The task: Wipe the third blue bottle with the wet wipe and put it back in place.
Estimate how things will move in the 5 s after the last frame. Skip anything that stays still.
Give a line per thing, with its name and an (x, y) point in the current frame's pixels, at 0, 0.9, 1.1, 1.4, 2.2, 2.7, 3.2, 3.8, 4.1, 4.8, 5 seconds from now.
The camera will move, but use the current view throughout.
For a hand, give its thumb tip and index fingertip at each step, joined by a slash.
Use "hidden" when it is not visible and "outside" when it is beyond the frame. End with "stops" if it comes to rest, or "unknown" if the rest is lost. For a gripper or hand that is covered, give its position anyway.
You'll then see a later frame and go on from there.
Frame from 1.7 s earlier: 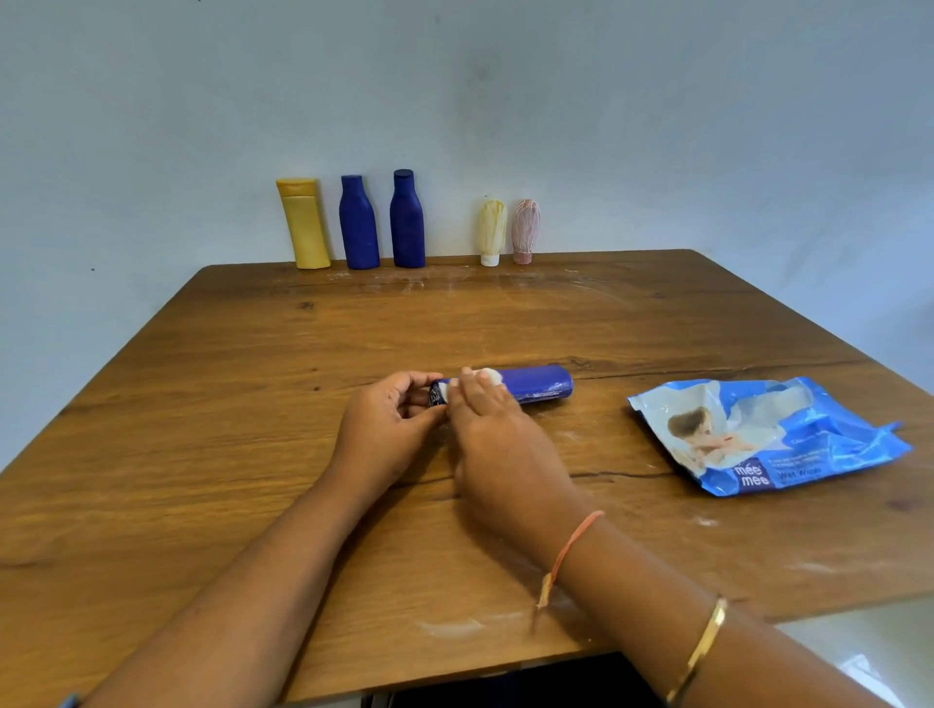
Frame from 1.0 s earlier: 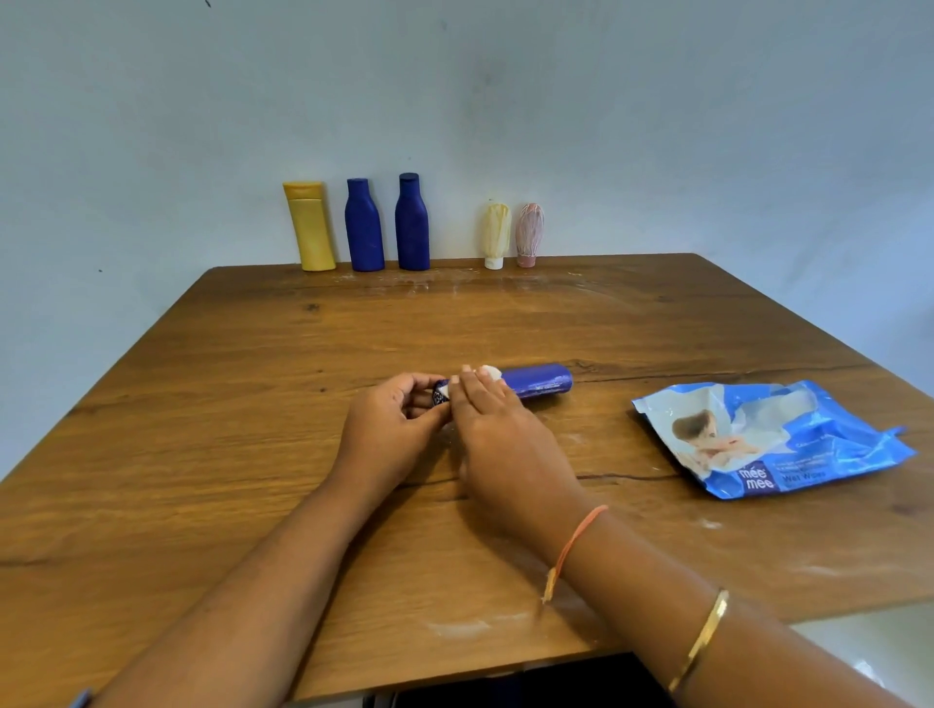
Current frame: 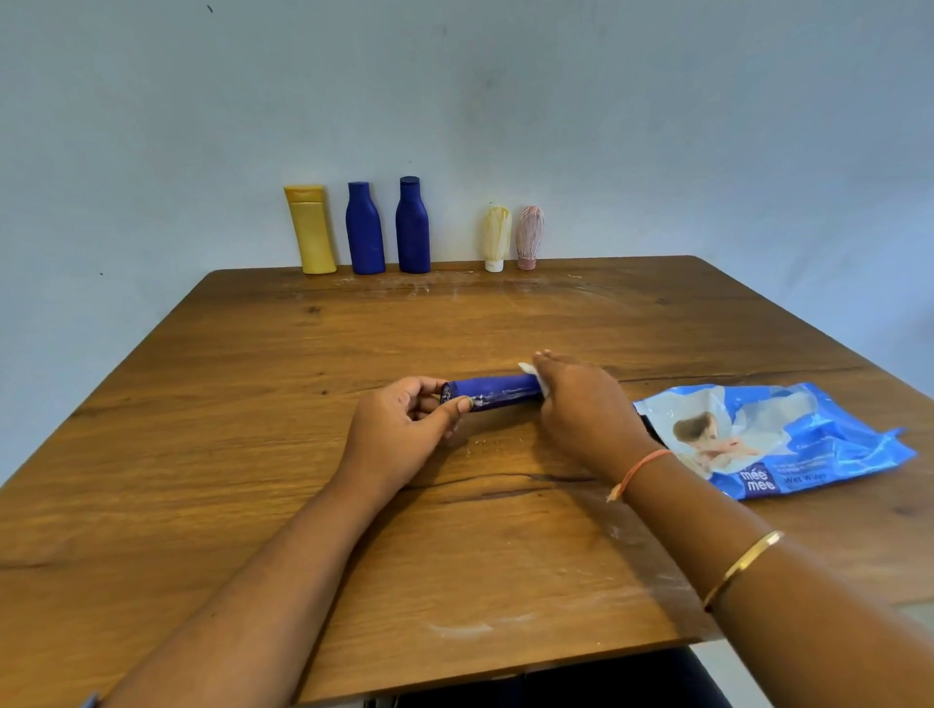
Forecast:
white wet wipe: (533, 375) (536, 375) (518, 373) (453, 383) (492, 391) (538, 378) (511, 371) (523, 370) (541, 377) (528, 380) (514, 389)
left hand: (464, 401)/(460, 385) (470, 419)/(469, 372) (463, 410)/(457, 368) (462, 405)/(455, 377) (457, 395)/(448, 380) (457, 393)/(445, 373) (463, 402)/(452, 377) (465, 397)/(456, 389) (463, 405)/(459, 363) (464, 406)/(452, 376) (459, 396)/(448, 383)
right hand: (545, 388)/(530, 345) (546, 393)/(532, 367) (529, 397)/(518, 339) (472, 423)/(452, 374) (502, 418)/(490, 346) (548, 406)/(530, 339) (530, 394)/(505, 332) (537, 398)/(518, 335) (557, 406)/(542, 343) (544, 401)/(525, 350) (528, 416)/(516, 346)

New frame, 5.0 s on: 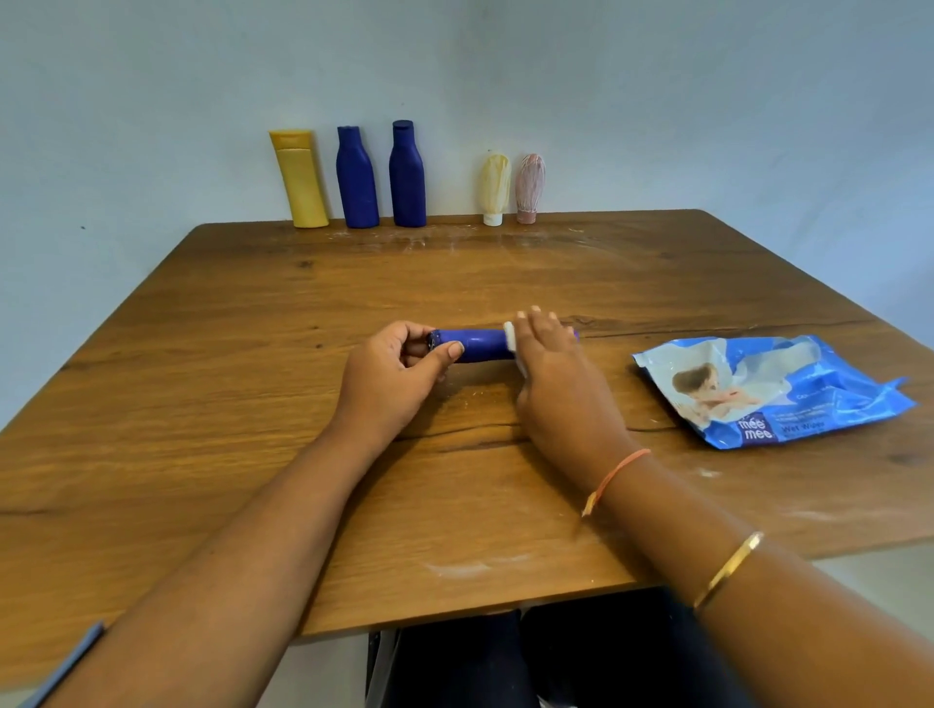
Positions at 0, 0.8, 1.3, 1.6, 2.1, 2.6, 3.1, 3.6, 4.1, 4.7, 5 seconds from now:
blue plastic bottle: (498, 343) (497, 348) (503, 346) (499, 336) (492, 346) (513, 343) (462, 329) (467, 332) (456, 328) (517, 356) (540, 363)
white wet wipe: (512, 340) (506, 323) (541, 329) (502, 370) (506, 330) (440, 355) (469, 355) (507, 330) (534, 309) (520, 309) (550, 304)
left hand: (456, 347)/(445, 334) (455, 356)/(454, 328) (458, 350)/(451, 335) (457, 345)/(450, 346) (448, 336)/(448, 347) (430, 316)/(440, 363) (468, 376)/(459, 336) (437, 346)/(424, 309) (411, 272)/(380, 227) (527, 333)/(491, 260) (556, 330)/(545, 256)
right hand: (526, 367)/(514, 295) (517, 357)/(508, 286) (552, 360)/(542, 294) (518, 392)/(518, 324) (523, 353)/(508, 292) (452, 370)/(435, 302) (487, 371)/(465, 315) (524, 340)/(504, 304) (548, 316)/(526, 272) (541, 306)/(529, 245) (559, 285)/(526, 253)

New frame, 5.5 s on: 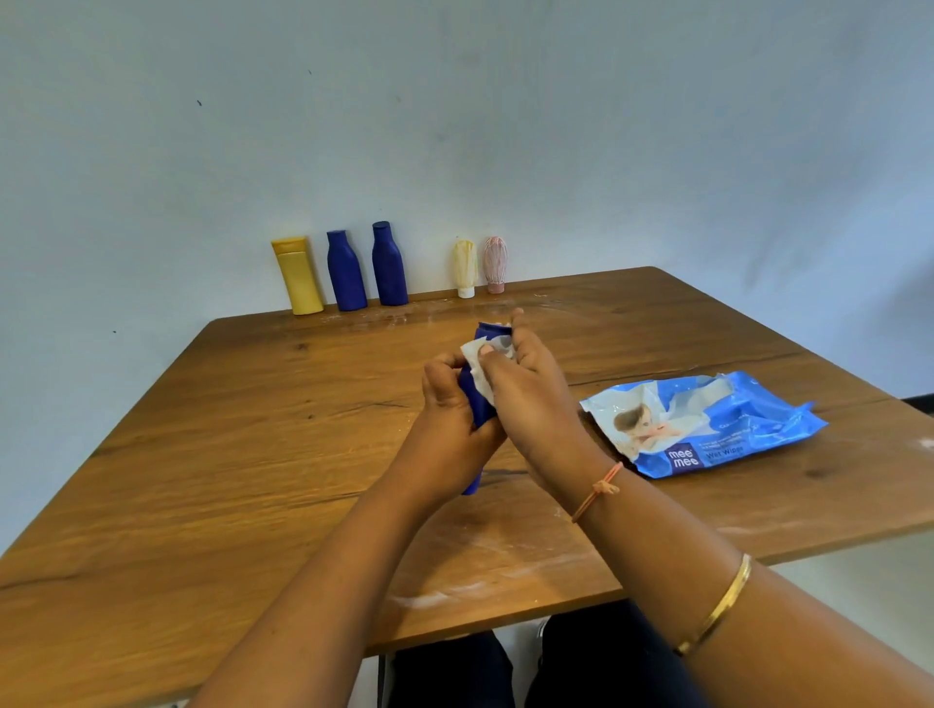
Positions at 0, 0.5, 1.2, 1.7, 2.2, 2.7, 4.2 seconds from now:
blue plastic bottle: (480, 404) (475, 428) (492, 401) (491, 400) (495, 415) (492, 413) (472, 421)
white wet wipe: (483, 361) (496, 362) (514, 361) (517, 349) (512, 347) (495, 344) (489, 354)
left hand: (516, 406)/(470, 353) (497, 396)/(510, 373) (476, 365)/(486, 353) (512, 375)/(516, 368) (511, 387)/(500, 382) (497, 378)/(483, 349) (470, 372)/(484, 370)
right hand: (483, 346)/(498, 302) (485, 335)/(475, 336) (512, 338)/(497, 344) (523, 338)/(503, 331) (520, 340)/(500, 348) (496, 338)/(484, 338) (490, 338)/(477, 342)

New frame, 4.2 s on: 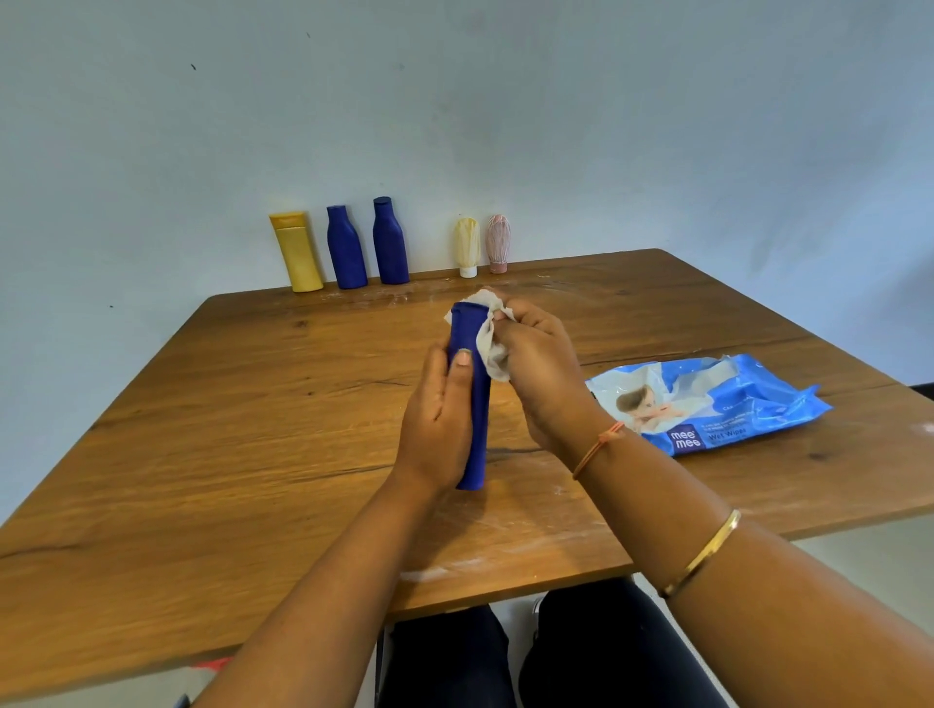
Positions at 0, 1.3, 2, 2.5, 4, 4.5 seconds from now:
blue plastic bottle: (474, 397) (462, 390) (443, 396) stops
white wet wipe: (492, 330) (479, 315) (425, 341) (434, 330) (412, 344) (406, 333)
left hand: (472, 347)/(487, 346) (504, 375)/(473, 336) (467, 388)/(448, 346) (472, 382)/(452, 349) (471, 390)/(450, 351) (474, 390)/(453, 351)
right hand: (493, 314)/(480, 317) (497, 306)/(456, 290) (445, 365)/(407, 302) (436, 315)/(400, 284) (424, 343)/(398, 326) (418, 327)/(394, 326)

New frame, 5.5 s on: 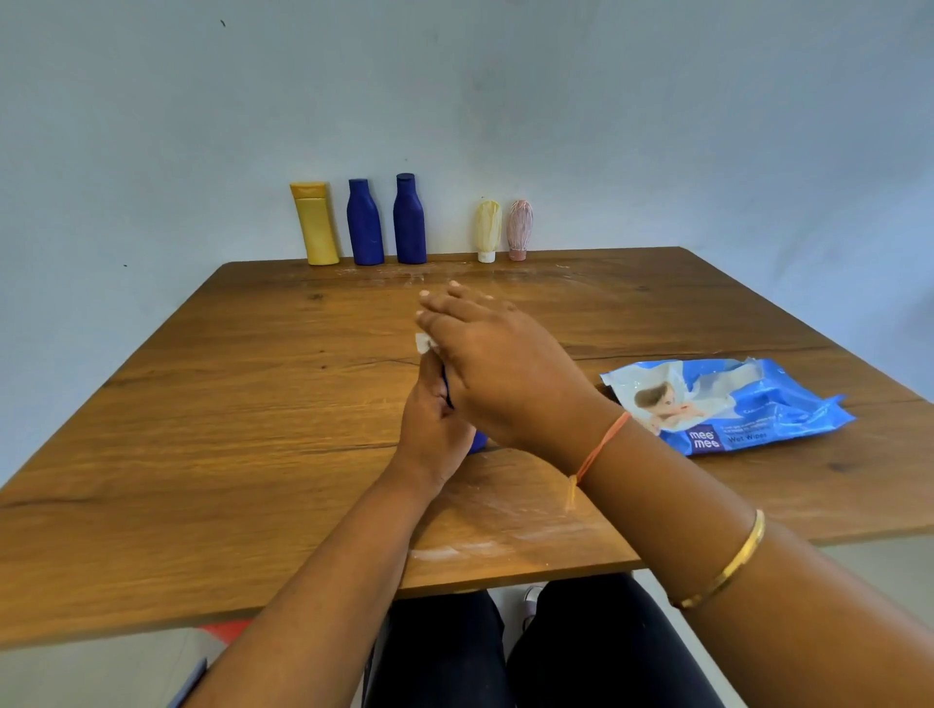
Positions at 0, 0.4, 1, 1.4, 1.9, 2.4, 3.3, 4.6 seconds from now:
blue plastic bottle: (460, 387) (472, 373) (465, 376) (438, 364) (429, 348) (439, 328) hidden (459, 366)
white wet wipe: (425, 343) (440, 307) (495, 341) (531, 369) (477, 337) (410, 377) (432, 365) (453, 321)
left hand: (486, 388)/(473, 338) (511, 368)/(488, 336) (488, 367)/(475, 361) (443, 345)/(433, 339) (430, 341)/(451, 338) (422, 340)/(446, 332) (444, 353)/(460, 353) (459, 362)/(477, 351)
right hand: (431, 346)/(403, 302) (447, 288)/(444, 316) (484, 315)/(465, 342) (527, 360)/(520, 359) (466, 355)/(480, 301) (435, 390)/(410, 322) (467, 378)/(429, 310) (483, 338)/(453, 269)

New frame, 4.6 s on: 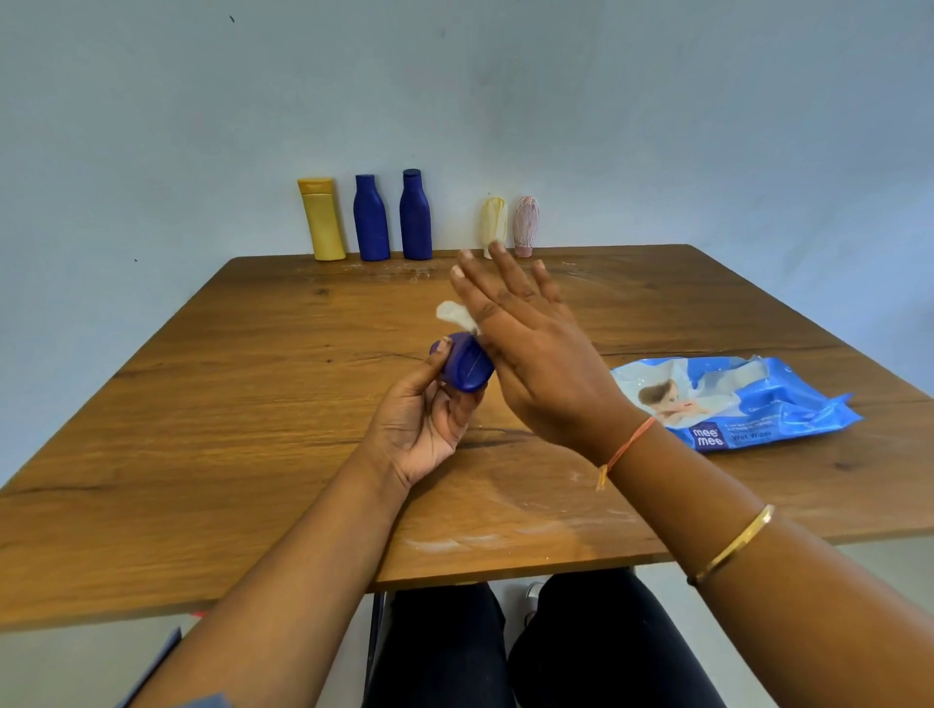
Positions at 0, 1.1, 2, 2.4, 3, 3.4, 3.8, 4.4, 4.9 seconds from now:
blue plastic bottle: (463, 361) (457, 371) (438, 371) (444, 351) (451, 325) (446, 258) (463, 224) (460, 218) (458, 218)
white wet wipe: (457, 315) (450, 338) (442, 354) (436, 358) (546, 345) (563, 307) (566, 263) (543, 236) (549, 235)
left hand: (462, 356)/(481, 346) (447, 355)/(471, 347) (440, 350)/(465, 341) (444, 355)/(465, 346) (468, 337)/(423, 287) (460, 274)/(426, 253) (471, 233)/(447, 219) (461, 225)/(450, 214) (459, 242)/(439, 206)
right hand: (487, 333)/(458, 263) (473, 365)/(447, 300) (472, 385)/(446, 319) (466, 379)/(433, 317) (554, 326)/(536, 341) (567, 288)/(552, 291) (567, 249)/(559, 260) (542, 228)/(534, 234) (550, 227)/(542, 232)

